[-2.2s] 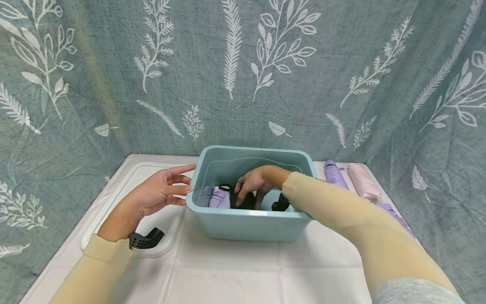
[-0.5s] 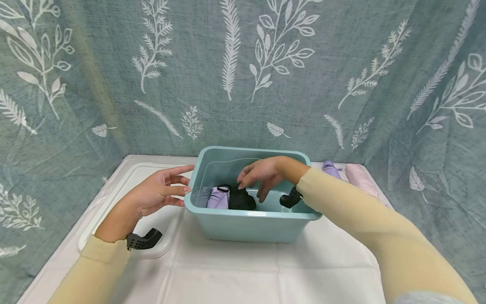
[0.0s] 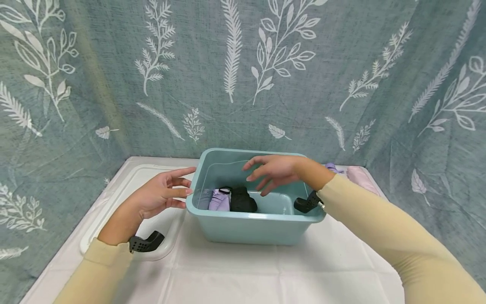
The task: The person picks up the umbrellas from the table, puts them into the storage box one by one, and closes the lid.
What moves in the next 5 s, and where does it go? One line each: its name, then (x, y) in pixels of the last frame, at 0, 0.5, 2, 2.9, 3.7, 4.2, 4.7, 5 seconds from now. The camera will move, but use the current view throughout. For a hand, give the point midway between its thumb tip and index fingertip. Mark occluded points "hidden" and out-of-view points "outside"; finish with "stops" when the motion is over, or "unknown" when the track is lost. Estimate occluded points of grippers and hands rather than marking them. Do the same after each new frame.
right hand: (237, 175) (256, 167) (332, 176) (363, 202) (377, 213) (374, 216) unknown

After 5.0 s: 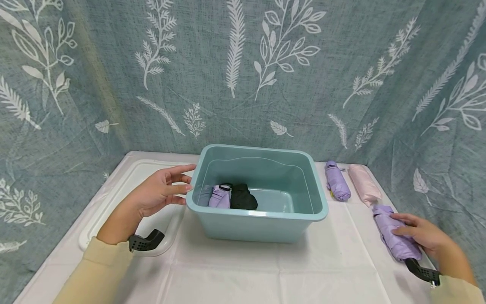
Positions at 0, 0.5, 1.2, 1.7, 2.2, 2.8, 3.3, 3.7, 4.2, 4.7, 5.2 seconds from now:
lavender folded umbrella: (396, 233) (396, 232) (395, 232) (393, 230) (382, 223) (373, 214) (368, 206) (365, 202) (362, 196) (359, 187) (347, 180)
right hand: (374, 220) (373, 222) (371, 220) (370, 219) (364, 213) (351, 203) (348, 195) (346, 191) (343, 187) (341, 180) (328, 172)

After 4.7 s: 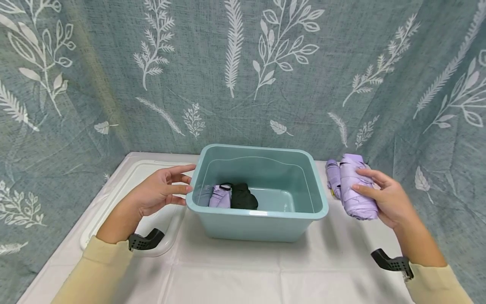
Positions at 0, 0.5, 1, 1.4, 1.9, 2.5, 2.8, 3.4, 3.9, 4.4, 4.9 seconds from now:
lavender folded umbrella: (357, 187) (345, 181) (333, 174) (325, 171) (315, 168) (297, 169) (292, 171) (283, 174) (280, 174) (273, 176) (267, 181)
right hand: (341, 179) (328, 172) (316, 165) (307, 162) (297, 159) (279, 160) (273, 163) (263, 167) (259, 166) (253, 170) (247, 175)

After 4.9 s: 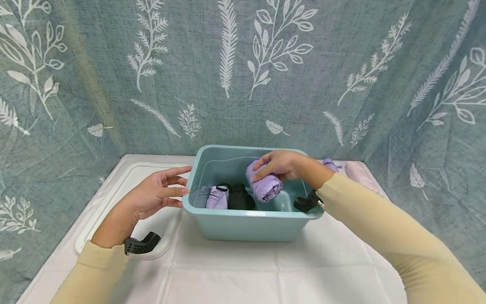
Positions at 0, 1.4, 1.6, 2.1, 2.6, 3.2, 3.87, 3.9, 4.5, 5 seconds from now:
lavender folded umbrella: (264, 181) (259, 194) (259, 195) (260, 197) stops
right hand: (244, 175) (240, 191) (241, 193) (244, 197) (246, 197) (244, 195) (242, 196) (242, 196) (239, 196) (240, 190)

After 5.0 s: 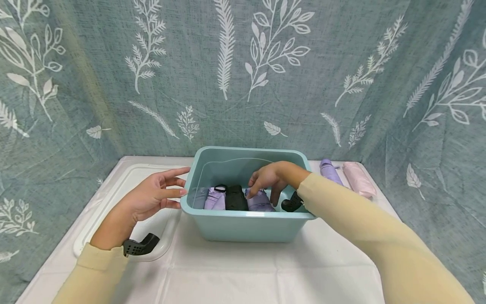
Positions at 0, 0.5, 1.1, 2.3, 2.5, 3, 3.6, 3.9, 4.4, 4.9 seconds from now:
right hand: (239, 191) (239, 183) (251, 165) (307, 155) (317, 158) (338, 165) (346, 170) (348, 170) (346, 172) (344, 176)

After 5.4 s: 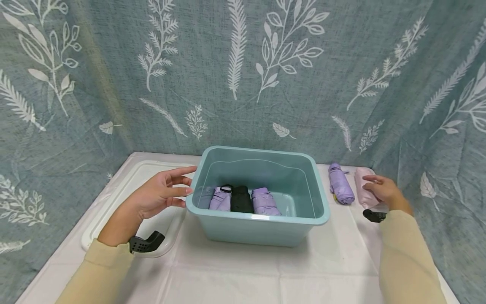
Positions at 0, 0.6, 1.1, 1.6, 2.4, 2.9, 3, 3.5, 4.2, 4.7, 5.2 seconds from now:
pink folded umbrella: (367, 187) (365, 187) (364, 187) (364, 188) (365, 195) (365, 192) (366, 193) (365, 191) (357, 190) (354, 187) (344, 185)
right hand: (352, 181) (348, 181) (345, 182) (345, 184) (344, 186) (344, 186) (345, 186) (346, 184) (340, 182) (337, 180) (328, 175)

